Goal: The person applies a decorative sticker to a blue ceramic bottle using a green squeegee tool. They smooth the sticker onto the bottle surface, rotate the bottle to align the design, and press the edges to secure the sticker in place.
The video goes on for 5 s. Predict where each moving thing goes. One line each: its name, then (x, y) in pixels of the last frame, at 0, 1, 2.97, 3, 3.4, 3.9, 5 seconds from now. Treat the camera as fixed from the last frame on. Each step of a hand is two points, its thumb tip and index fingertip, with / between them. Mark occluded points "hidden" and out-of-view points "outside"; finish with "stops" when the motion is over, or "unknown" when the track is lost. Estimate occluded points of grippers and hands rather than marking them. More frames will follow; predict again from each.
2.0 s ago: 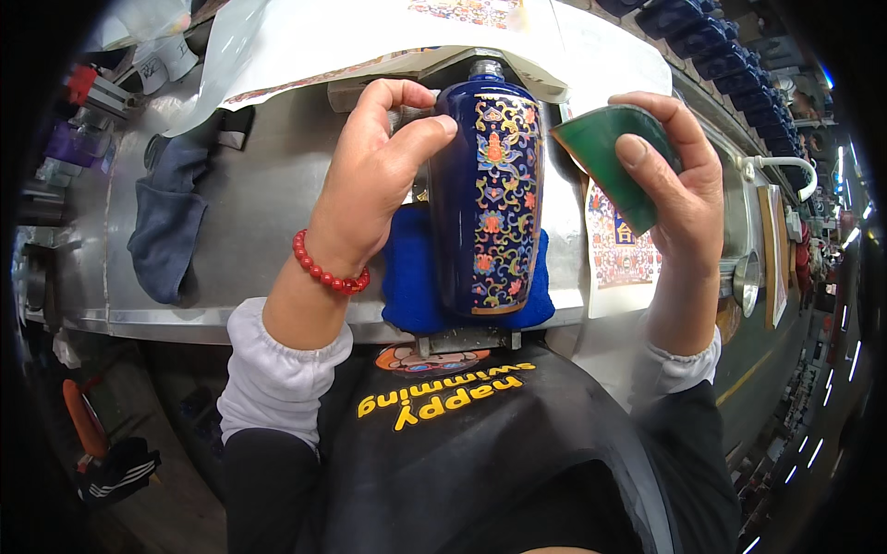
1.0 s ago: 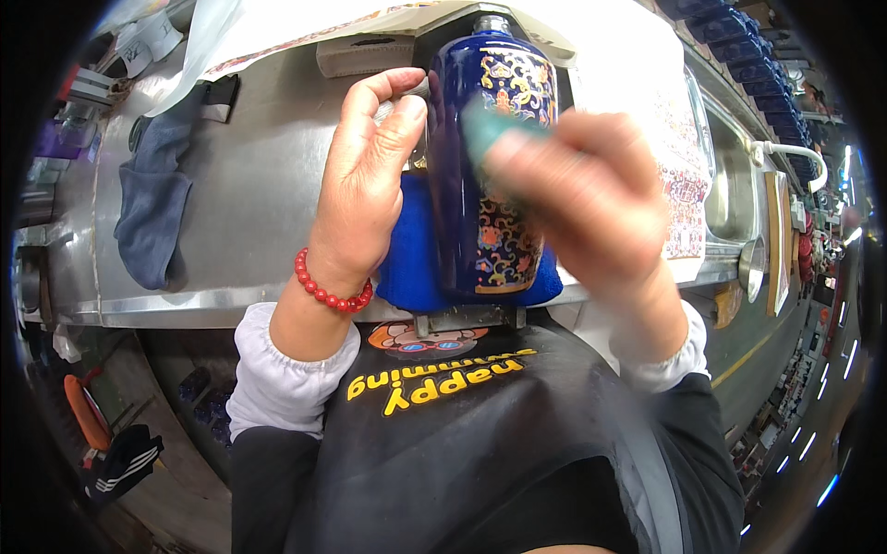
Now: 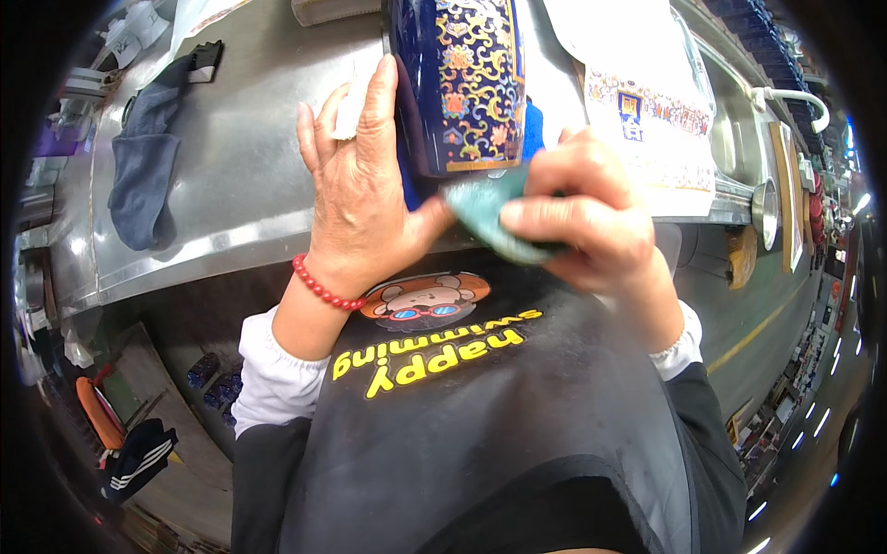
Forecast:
blue ceramic bottle: (459, 76) (456, 58) (451, 52) (450, 48) (450, 57) (446, 57) (454, 52)
green squeegee: (496, 212) (520, 229) (557, 134) (557, 133) (529, 132) (520, 226) (479, 26)
left hand: (476, 189)/(392, 60) (442, 154)/(382, 60) (442, 184)/(472, 107) (445, 183)/(493, 119) (454, 182)/(416, 60) (458, 182)/(384, 53) (469, 178)/(424, 48)
right hand: (533, 224)/(515, 199) (526, 239)/(533, 216) (566, 112)/(556, 98) (570, 112)/(560, 98) (529, 115)/(526, 92) (532, 232)/(534, 209) (521, 45)/(489, 2)

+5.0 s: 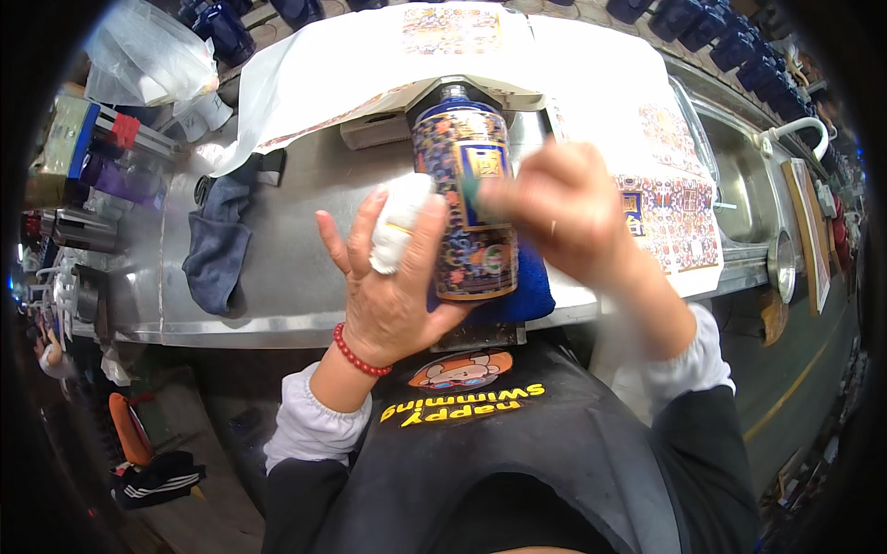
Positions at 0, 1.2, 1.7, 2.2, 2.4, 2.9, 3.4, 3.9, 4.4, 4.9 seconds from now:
green squeegee: (474, 191) (543, 186) (531, 175) (539, 155) (541, 137) (529, 138) (527, 140) stops
left hand: (483, 293)/(441, 202) (434, 164)/(420, 133) (450, 159)/(431, 124) (438, 150)/(439, 116) (437, 151)/(439, 118) (442, 150)/(435, 117) (443, 147)/(434, 111) (444, 151)/(441, 113) (444, 147)/(437, 113) (450, 153)/(438, 112)
right hand: (509, 196)/(476, 177) (542, 171)/(539, 160) (528, 159)/(528, 142) (535, 140)/(534, 124) (536, 124)/(535, 105) (523, 127)/(523, 108) stops

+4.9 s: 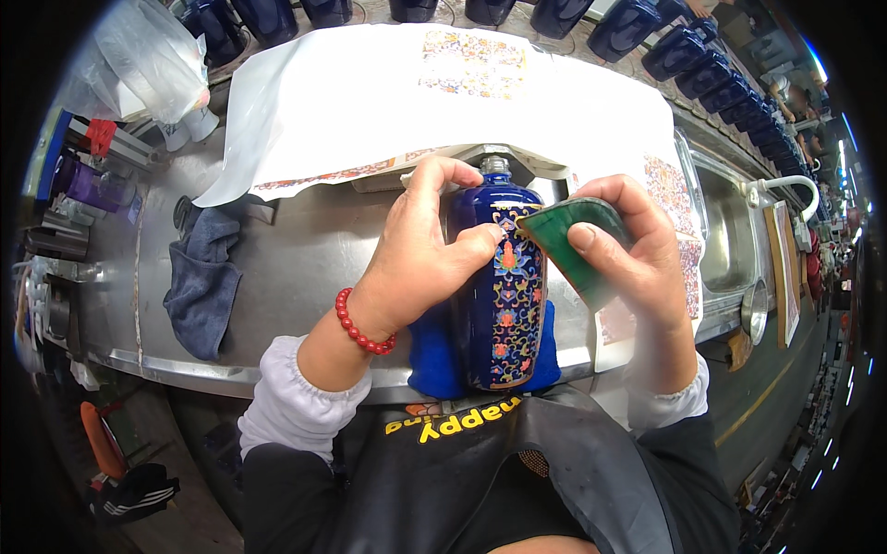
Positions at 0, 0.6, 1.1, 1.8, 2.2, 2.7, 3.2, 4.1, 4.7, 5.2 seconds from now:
green squeegee: (571, 242) (535, 274) (535, 267) (576, 221) (565, 209) (561, 195) (561, 199) (575, 232) (488, 300) (531, 302)
left hand: (485, 232)/(472, 176) (491, 231)/(473, 182) (491, 231)/(471, 182) (478, 229)/(469, 180) (467, 228)/(461, 178) (466, 224)/(461, 178) (466, 229)/(464, 184) (557, 327)/(510, 214) (452, 256)/(427, 182) (419, 287)/(411, 230)
right hand: (573, 229)/(572, 206) (555, 304)/(543, 264) (551, 308)/(536, 265) (577, 227)/(570, 207) (549, 199)/(541, 192) (539, 190)/(535, 184) (541, 194)/(530, 183) (575, 217)/(571, 198) (525, 292)/(506, 284) (546, 310)/(536, 298)

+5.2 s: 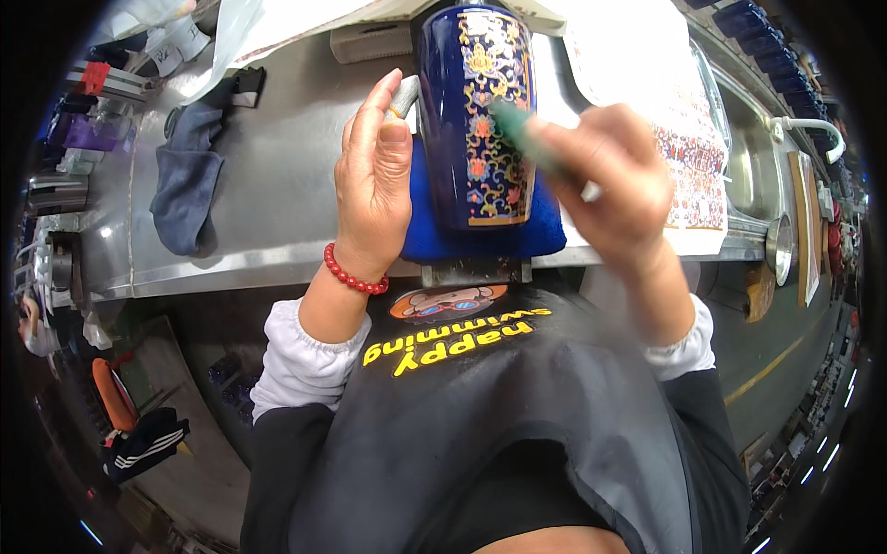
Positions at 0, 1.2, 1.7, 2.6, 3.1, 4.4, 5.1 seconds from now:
blue ceramic bottle: (477, 118) (471, 106) (473, 112) (469, 107) (474, 114) (474, 148) (486, 148)
green squeegee: (524, 136) (550, 213) (575, 211) (501, 243) (581, 192) hidden hidden
left hand: (394, 129)/(392, 83) (474, 213)/(412, 124) (472, 236)/(473, 155) (436, 209)/(402, 121) (522, 182)/(508, 83) (506, 268)/(469, 161) (511, 257)/(482, 162)
right hand: (546, 156)/(528, 119) (553, 215)/(554, 197) (554, 234)/(570, 208) (529, 264)/(514, 250) (585, 189)/(578, 166) outside outside

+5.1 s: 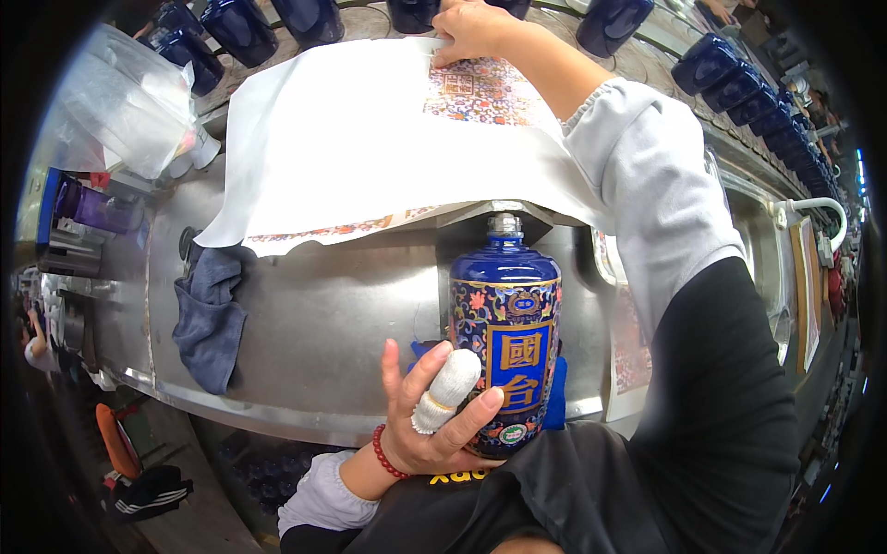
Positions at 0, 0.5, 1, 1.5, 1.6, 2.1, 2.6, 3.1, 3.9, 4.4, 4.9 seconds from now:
blue ceramic bottle: (504, 343) (505, 343) (506, 342) (500, 341) (500, 341) (500, 341) (500, 341) (500, 341) (500, 341) (497, 325) (496, 332)
floral decal sticker: (478, 89) (479, 91) (484, 88) (482, 89) (487, 89) (503, 77) (634, 134) (672, 191) (604, 166) (620, 135) (632, 156)
right hand: (441, 65)/(452, 38) (449, 56)/(447, 44) (454, 60)/(455, 47) (463, 48)/(461, 43) (467, 46)/(465, 41) (522, 38)/(531, 31) (693, 142)/(717, 58) (693, 117)/(685, 115) (628, 138)/(634, 134) (652, 73)/(653, 75) (654, 136)/(664, 135)

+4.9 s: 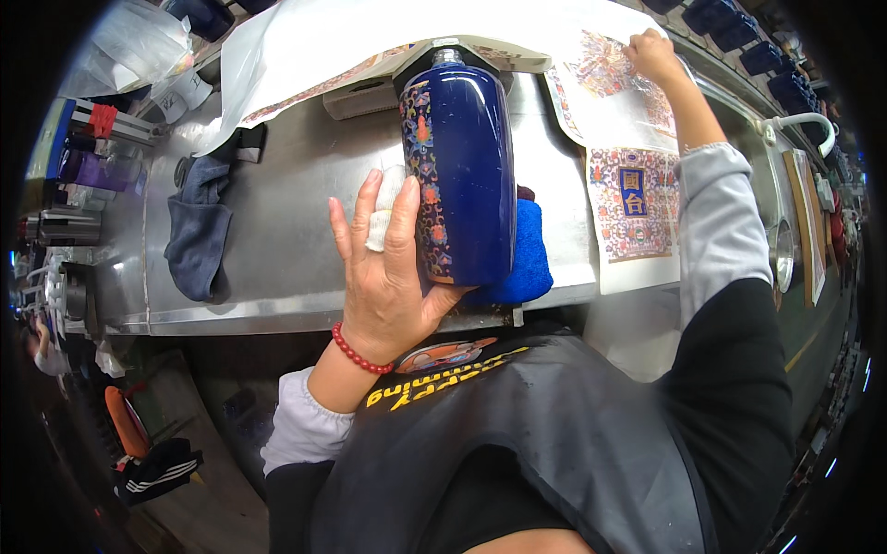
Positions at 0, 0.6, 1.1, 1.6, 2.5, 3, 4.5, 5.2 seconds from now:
green squeegee: hidden hidden (804, 124) (674, 190) (550, 250) (547, 241) hidden hidden
floral decal sticker: (604, 66) (626, 80) (575, 222) (470, 166) (462, 172) (462, 172) (494, 201) (456, 168)
left hand: (474, 284)/(409, 190) (486, 293)/(392, 157) (415, 181)/(454, 169) (403, 119)/(392, 134) (453, 314)/(436, 244) (437, 291)/(412, 216) (409, 131)/(402, 148) (360, 106)/(387, 132)
right hand: (622, 45)/(633, 45) (642, 15)/(683, 32) (688, 148)/(708, 119) (489, 88)/(514, 90) (507, 299)/(505, 237) (509, 293)/(510, 231) (550, 103)/(573, 112) (531, 176)/(528, 124)

